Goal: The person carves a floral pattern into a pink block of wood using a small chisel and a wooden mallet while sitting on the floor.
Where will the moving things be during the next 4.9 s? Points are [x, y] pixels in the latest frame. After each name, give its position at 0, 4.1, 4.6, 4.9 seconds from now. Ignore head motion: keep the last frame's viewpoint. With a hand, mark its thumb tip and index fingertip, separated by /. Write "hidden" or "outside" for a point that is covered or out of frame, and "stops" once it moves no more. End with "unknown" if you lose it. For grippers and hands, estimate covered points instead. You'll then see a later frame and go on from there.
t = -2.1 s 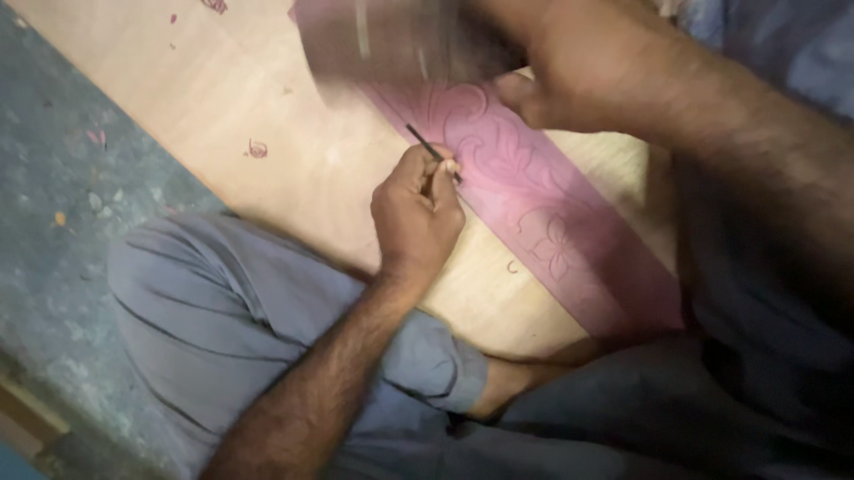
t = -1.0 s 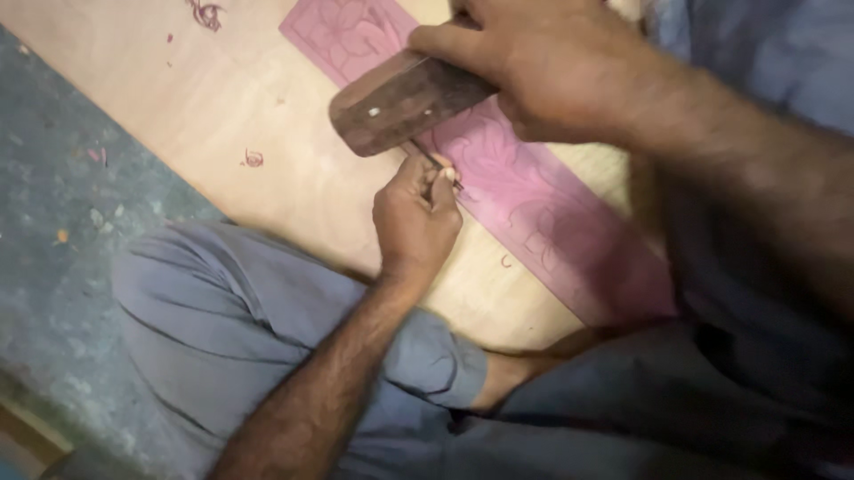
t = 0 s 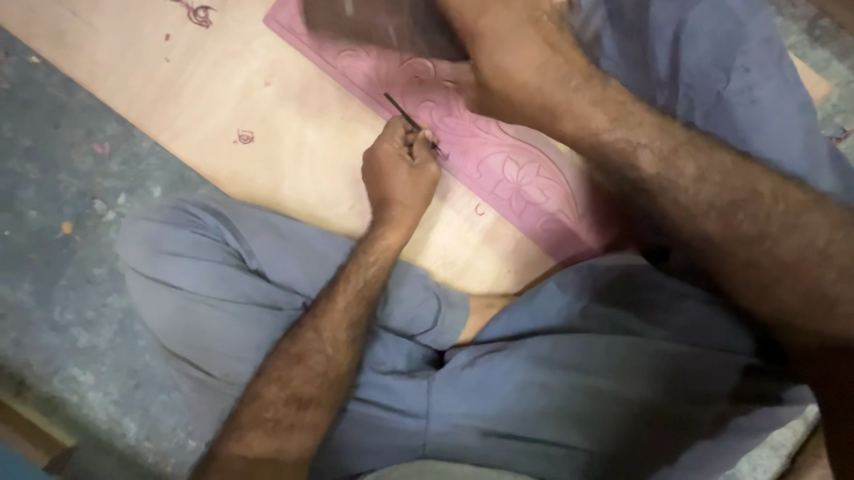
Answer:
dark wooden mallet: [420, 24] [415, 46] [425, 55] [433, 62]
small metal chisel: [412, 123] [420, 130] [426, 131] [426, 138]
left hand: [425, 134]/[424, 137] [432, 140]/[433, 141] [438, 144]/[437, 144] [441, 146]/[440, 148]
right hand: [422, 80]/[427, 5] [453, 75]/[430, 6] unknown

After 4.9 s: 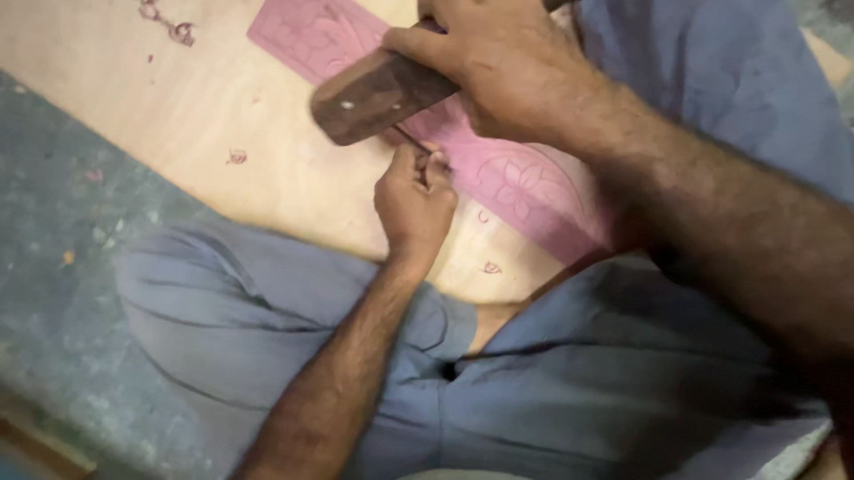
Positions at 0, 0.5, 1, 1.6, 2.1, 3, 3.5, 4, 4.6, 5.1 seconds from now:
dark wooden mallet: [424, 72] [427, 77] [427, 47] [447, 63] [435, 44] [433, 81] [468, 58] outside [837, 165] outside
small metal chisel: [422, 147] [428, 149] [433, 146] [409, 146] [424, 145] [432, 155] [443, 159] [342, 160] [220, 155] [445, 258]
left hand: [437, 154]/[437, 156] [441, 159]/[441, 161] [444, 161]/[446, 160] [432, 155]/[433, 159] [437, 156]/[437, 156] [445, 160]/[442, 163] [455, 172]/[459, 176] [370, 168]/[369, 160] [253, 162]/[261, 167] [439, 278]/[429, 268]
right hand: [454, 85]/[406, 36] [453, 92]/[424, 44] [455, 93]/[446, 25] [477, 104]/[423, 29] [433, 97]/[435, 26] [460, 105]/[405, 53] [488, 92]/[441, 21] [571, 29]/outside [836, 166]/[813, 155] outside

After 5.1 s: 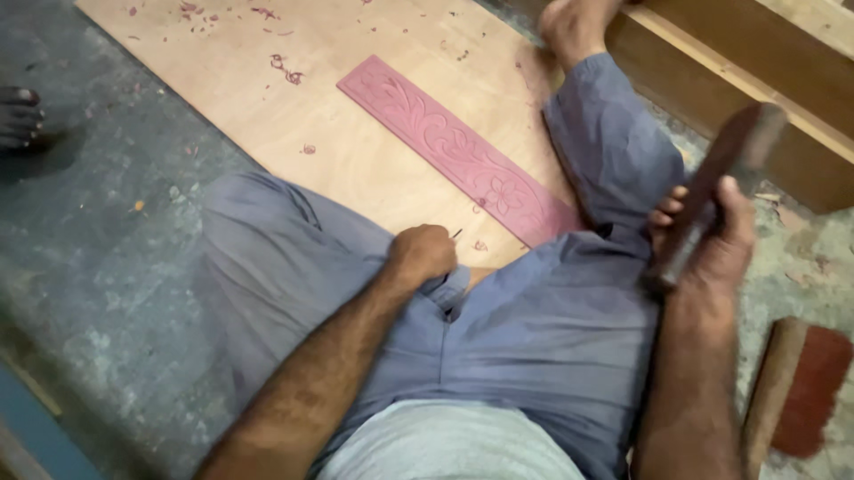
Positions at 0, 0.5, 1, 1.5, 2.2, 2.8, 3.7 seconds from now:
dark wooden mallet: [714, 193] hidden hidden hidden hidden hidden [542, 180]
small metal chisel: [451, 240] [487, 247] [517, 271] hidden hidden [539, 232] [330, 113]
left hand: [445, 250]/[438, 250] [478, 262]/[473, 261] [506, 284]/[508, 285] [519, 285]/[506, 286] [477, 273]/[470, 269] [527, 244]/[529, 248] [337, 116]/[347, 121]
right hand: [732, 187]/[694, 189] [677, 50]/[655, 67] outside outside outside [534, 16]/[567, 16] [520, 193]/[548, 159]

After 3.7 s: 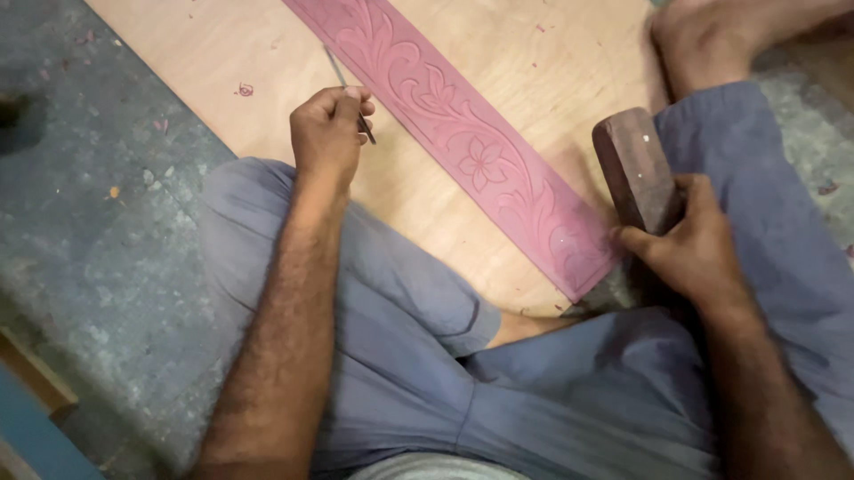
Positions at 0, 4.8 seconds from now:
dark wooden mallet: [654, 213] [452, 71]
small metal chisel: [350, 96] [429, 140]
left hand: [360, 99]/[374, 106] [439, 147]/[439, 150]
right hand: [617, 230]/[669, 179] [438, 91]/[442, 50]

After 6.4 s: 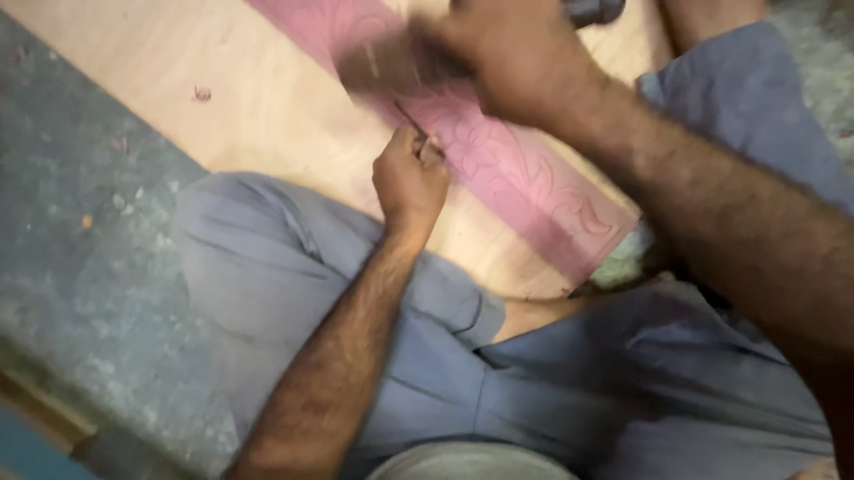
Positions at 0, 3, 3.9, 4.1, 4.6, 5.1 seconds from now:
dark wooden mallet: [454, 47] [404, 50] [416, 56] [415, 54] [415, 50] [425, 71]
small metal chisel: [420, 129] [411, 130] [417, 136] [417, 139] [419, 143] [421, 150]
left hand: [432, 139]/[427, 149] [427, 140]/[423, 142] [432, 148]/[426, 149] [432, 151]/[426, 154] [433, 153]/[429, 151] [435, 159]/[433, 157]
right hand: [441, 85]/[417, 21] [413, 66]/[388, 42] [409, 85]/[403, 28] unknown

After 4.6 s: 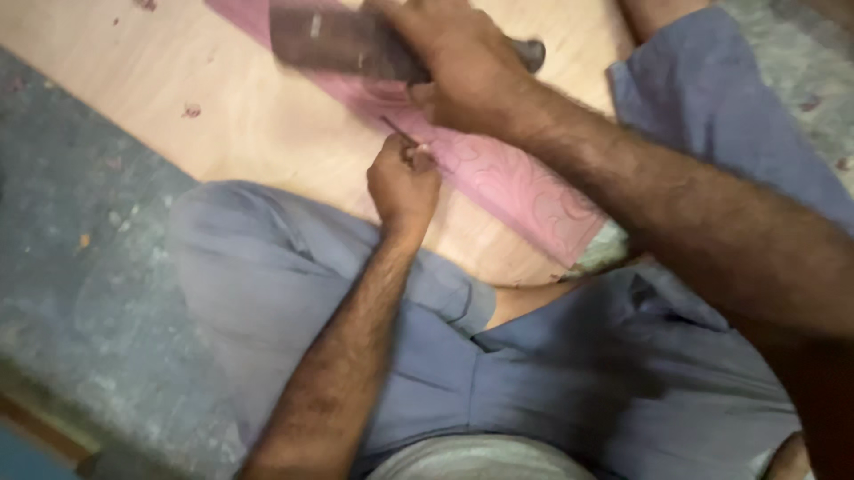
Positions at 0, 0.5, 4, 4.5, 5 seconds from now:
dark wooden mallet: [398, 48] [409, 68] [414, 86] [404, 100] [408, 104]
small metal chisel: [408, 140] [411, 146] [409, 152] [413, 160] [415, 162]
left hand: [423, 148]/[419, 147] [424, 155]/[422, 153] [421, 161]/[421, 158] [423, 168]/[421, 164] [426, 169]/[425, 167]
right hand: [416, 87]/[375, 35] [418, 100]/[378, 46] [422, 111]/[392, 64] [391, 99]/[376, 72] [407, 121]/[378, 72]

